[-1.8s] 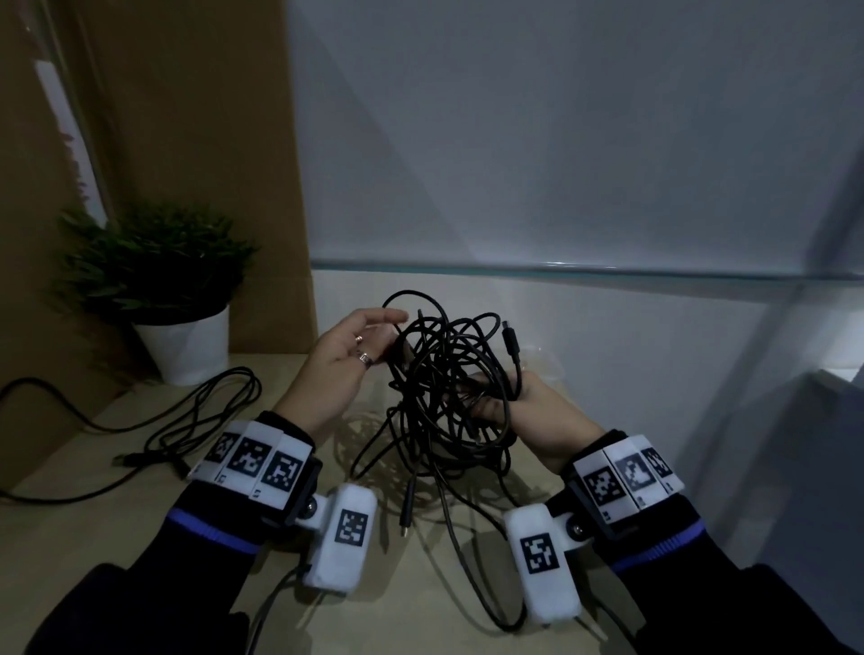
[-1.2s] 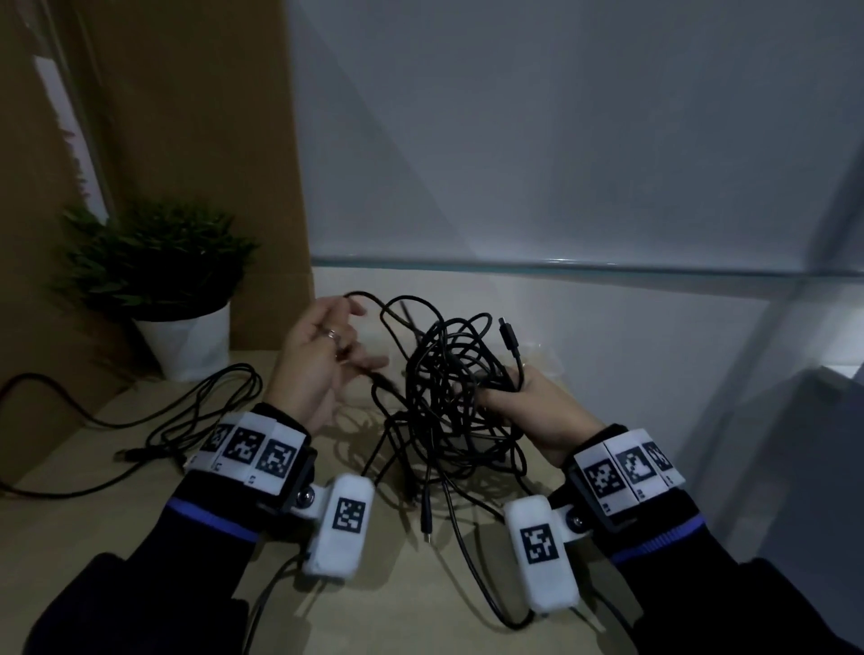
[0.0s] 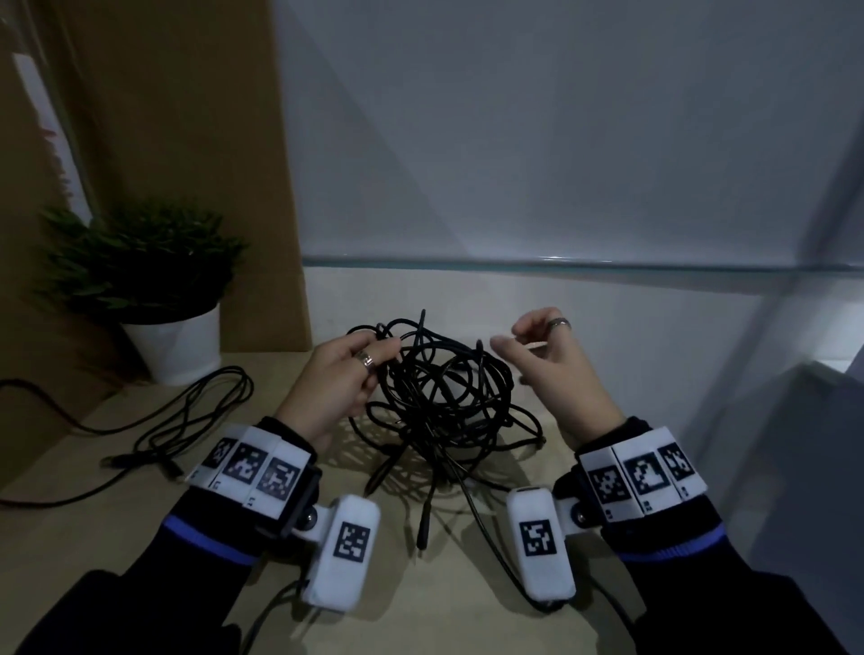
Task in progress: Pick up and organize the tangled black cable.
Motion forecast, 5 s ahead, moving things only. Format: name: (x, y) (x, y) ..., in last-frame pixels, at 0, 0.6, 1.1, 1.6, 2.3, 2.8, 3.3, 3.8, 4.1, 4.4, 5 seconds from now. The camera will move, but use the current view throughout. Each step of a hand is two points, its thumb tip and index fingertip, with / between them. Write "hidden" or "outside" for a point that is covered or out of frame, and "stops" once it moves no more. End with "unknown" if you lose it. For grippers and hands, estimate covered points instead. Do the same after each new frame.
tangled bundle of black cables: (443, 394) (431, 382) (404, 372) (387, 375) (386, 420) (376, 436) (356, 416) (345, 411) (338, 409) (340, 419) (402, 388)
left hand: (396, 339)/(394, 361) (365, 330)/(383, 345) (333, 334)/(349, 348) (309, 340)/(323, 351) (365, 322)/(307, 302) (415, 361)/(412, 380) (286, 277)/(322, 322) (261, 266)/(302, 311) (241, 267)/(283, 307) (246, 272)/(288, 309) (342, 336)/(330, 336)
right hand: (489, 334)/(508, 330) (503, 334)/(497, 337) (558, 294)/(545, 304) (664, 292)/(659, 282) (539, 287)/(532, 275) (474, 215)/(471, 211) (445, 386)/(418, 386) (390, 389)/(372, 373) (368, 395)/(359, 362) (369, 410)/(373, 385) (422, 328)/(443, 329)

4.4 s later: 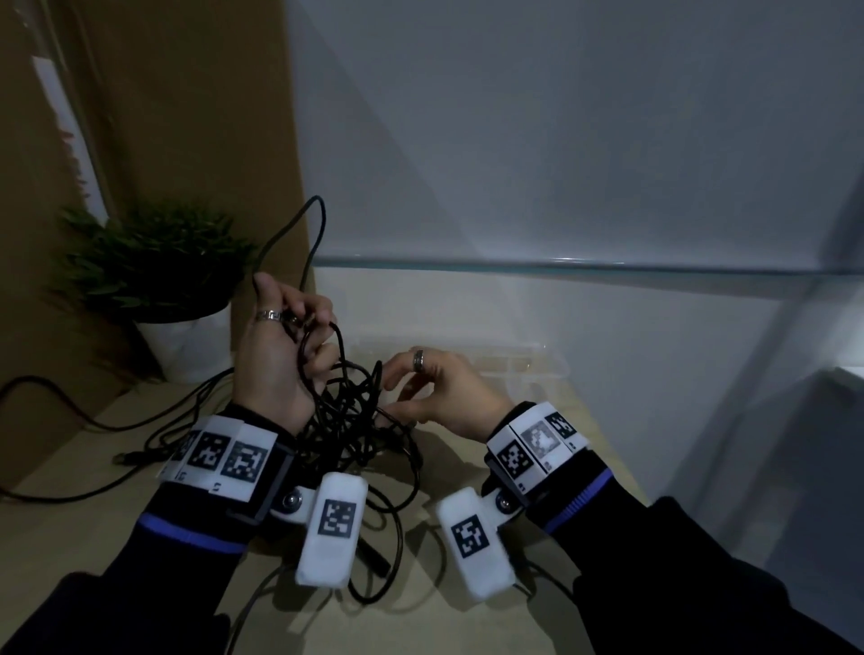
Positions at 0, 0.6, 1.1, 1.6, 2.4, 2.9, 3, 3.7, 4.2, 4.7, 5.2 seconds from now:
tangled bundle of black cables: (348, 421) (411, 390) (422, 400) (414, 390) (432, 386) (426, 415) (419, 422) (400, 473) (427, 478) (397, 457) (390, 470)
left hand: (256, 272)/(298, 310) (352, 337)/(339, 337) (390, 375)/(358, 348) (369, 362)/(336, 341) (354, 361)/(335, 352) (356, 350)/(310, 343) (369, 337)/(334, 323) (451, 449)/(465, 433) (477, 445)/(480, 447) (409, 312)/(411, 333) (421, 447)/(431, 431)
right hand: (378, 412)/(382, 387) (432, 330)/(453, 331) (453, 348)/(448, 342) (472, 336)/(441, 335) (522, 272)/(509, 277) (487, 292)/(477, 305) (474, 300)/(464, 311) (464, 299)/(485, 286) (466, 292)/(464, 283) (397, 400)/(401, 414) (642, 238)/(627, 251)

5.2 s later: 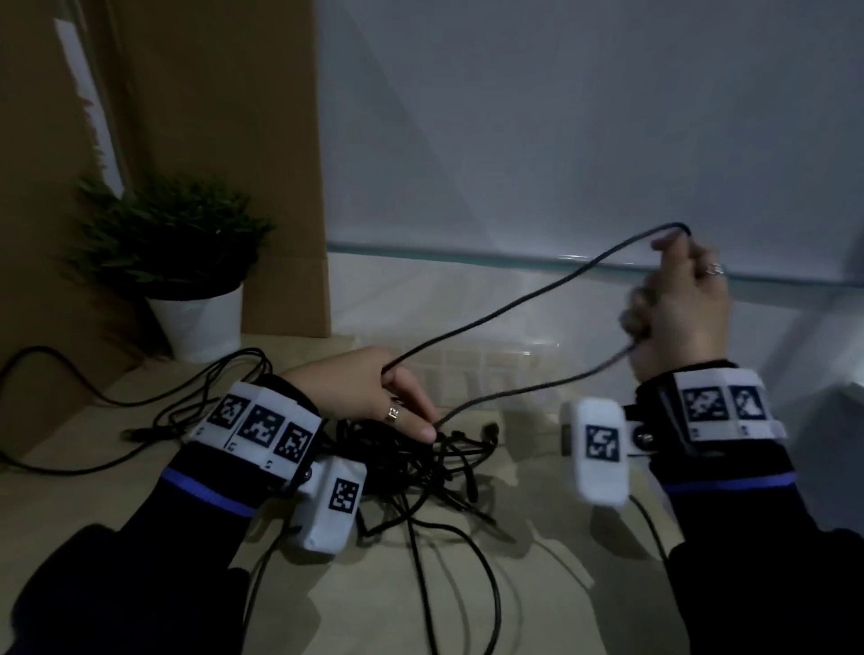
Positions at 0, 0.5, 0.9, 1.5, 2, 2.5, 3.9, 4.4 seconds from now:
tangled bundle of black cables: (402, 459) (402, 444) (397, 442) (398, 457) (409, 421) (435, 446) (430, 340) (447, 342)
left hand: (436, 438)/(446, 423) (437, 358)/(432, 369) (428, 357)/(426, 354) (432, 415)/(423, 416) (441, 393)/(430, 320) (428, 392)/(438, 350) (412, 316)/(410, 299) (422, 303)/(434, 281)
right hand: (673, 236)/(657, 249) (521, 276)/(520, 290) (536, 257)/(542, 291) (470, 328)/(471, 326) (443, 348)/(437, 352) (483, 303)/(474, 314) (431, 381)/(432, 348) (470, 329)/(456, 309)

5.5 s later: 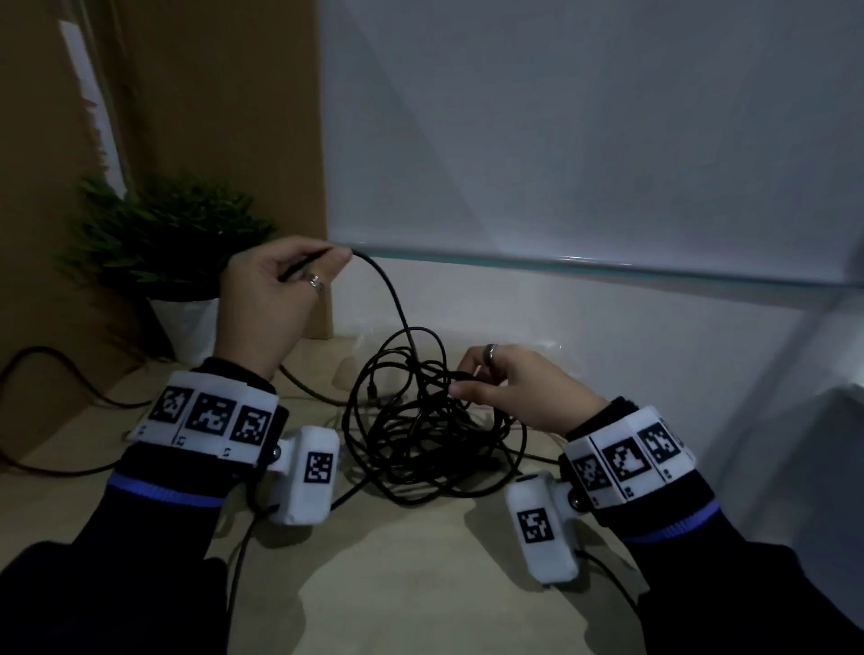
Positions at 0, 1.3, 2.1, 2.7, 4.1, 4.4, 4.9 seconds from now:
tangled bundle of black cables: (425, 432) (410, 392) (465, 435) (434, 428) (441, 447) (483, 442) (446, 459)
single black cable: hidden hidden hidden (638, 186) (673, 152) (617, 306) (595, 304)
left hand: (344, 251)/(342, 240) (301, 245)/(302, 244) (459, 351)/(462, 313) (422, 316)/(417, 357) (559, 442)/(559, 388) (535, 329)/(537, 357) (541, 315)/(536, 263)
right hand: (442, 389)/(460, 392) (541, 288)/(536, 317) (482, 297)/(484, 318) (726, 132)/(718, 131) (682, 75)/(682, 138) (627, 241)/(614, 246) (533, 276)/(538, 320)

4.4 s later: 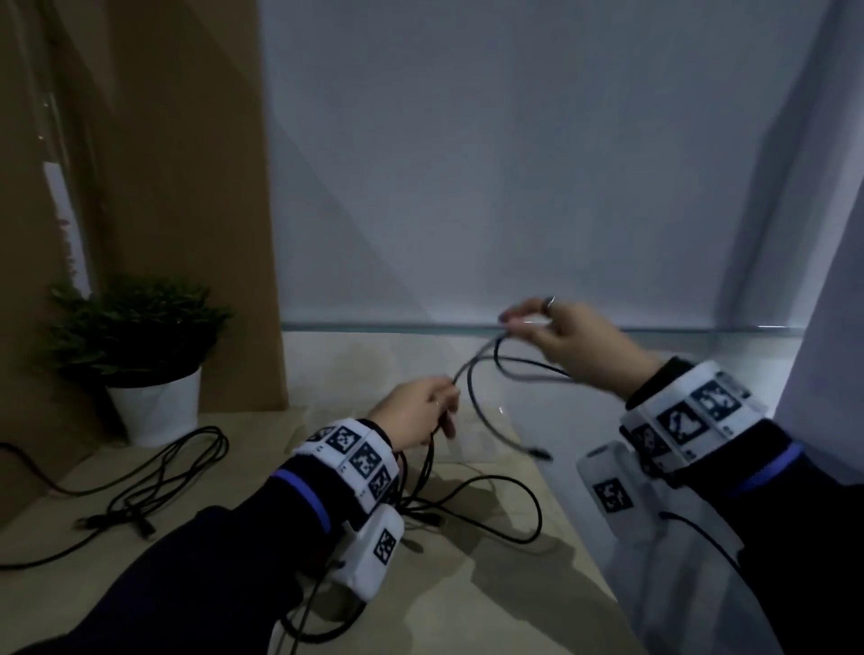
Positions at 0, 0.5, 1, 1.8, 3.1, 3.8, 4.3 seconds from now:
tangled bundle of black cables: (412, 493) (380, 511) (380, 511) (380, 511) (399, 459) (385, 449) (381, 453)
single black cable: (497, 371) (480, 371) (472, 276) (345, 380) (143, 462) stops
left hand: (454, 390)/(456, 414) (449, 380)/(444, 338) (392, 390)/(405, 320) (366, 348)/(362, 345) (400, 429)/(384, 394) (352, 409)/(357, 398) (354, 402)/(359, 402)
right hand: (505, 320)/(500, 322) (443, 348)/(448, 384) (513, 202)/(502, 241) (359, 326)/(351, 354) (422, 420)/(413, 416) (428, 413)/(432, 414) (448, 383)/(451, 392)

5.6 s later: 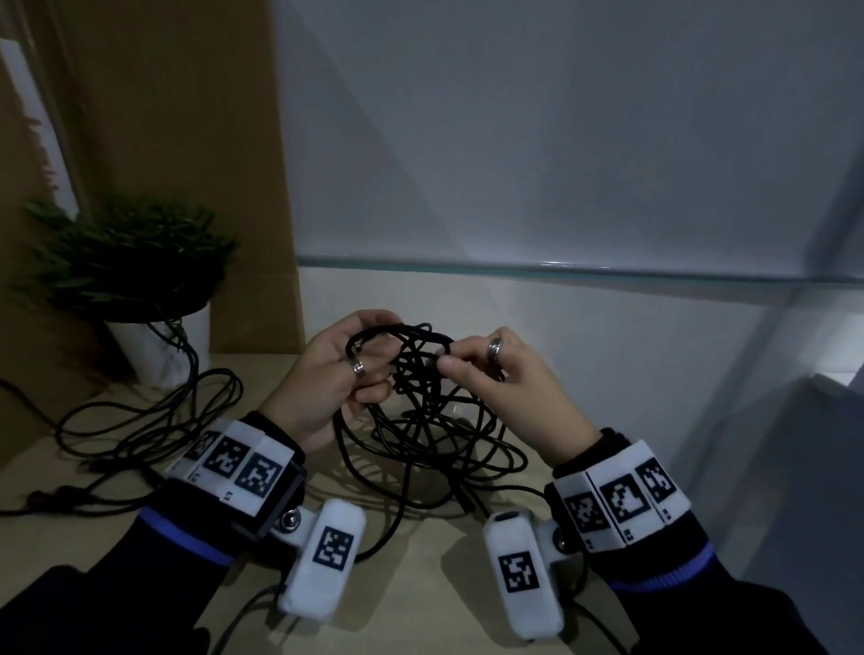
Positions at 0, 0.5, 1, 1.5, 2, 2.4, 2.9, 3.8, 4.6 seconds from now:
tangled bundle of black cables: (425, 412) (433, 449) (376, 398) (369, 379) (362, 390) (383, 422) (392, 435) (366, 356) (367, 468)
left hand: (405, 347)/(403, 324) (402, 424)/(415, 326) (327, 304)/(349, 292) (303, 278)/(326, 261) (298, 263)/(338, 285) (369, 322)/(330, 331) (377, 338)/(331, 341) (315, 311)/(275, 332) (423, 382)/(444, 378)
right hand: (440, 360)/(439, 357) (596, 288)/(580, 299) (570, 339)/(553, 358) (436, 433)/(444, 408) (449, 363)/(446, 365) (441, 369)/(456, 375) (397, 304)/(401, 322) (635, 162)/(656, 140) (405, 203)/(483, 258)

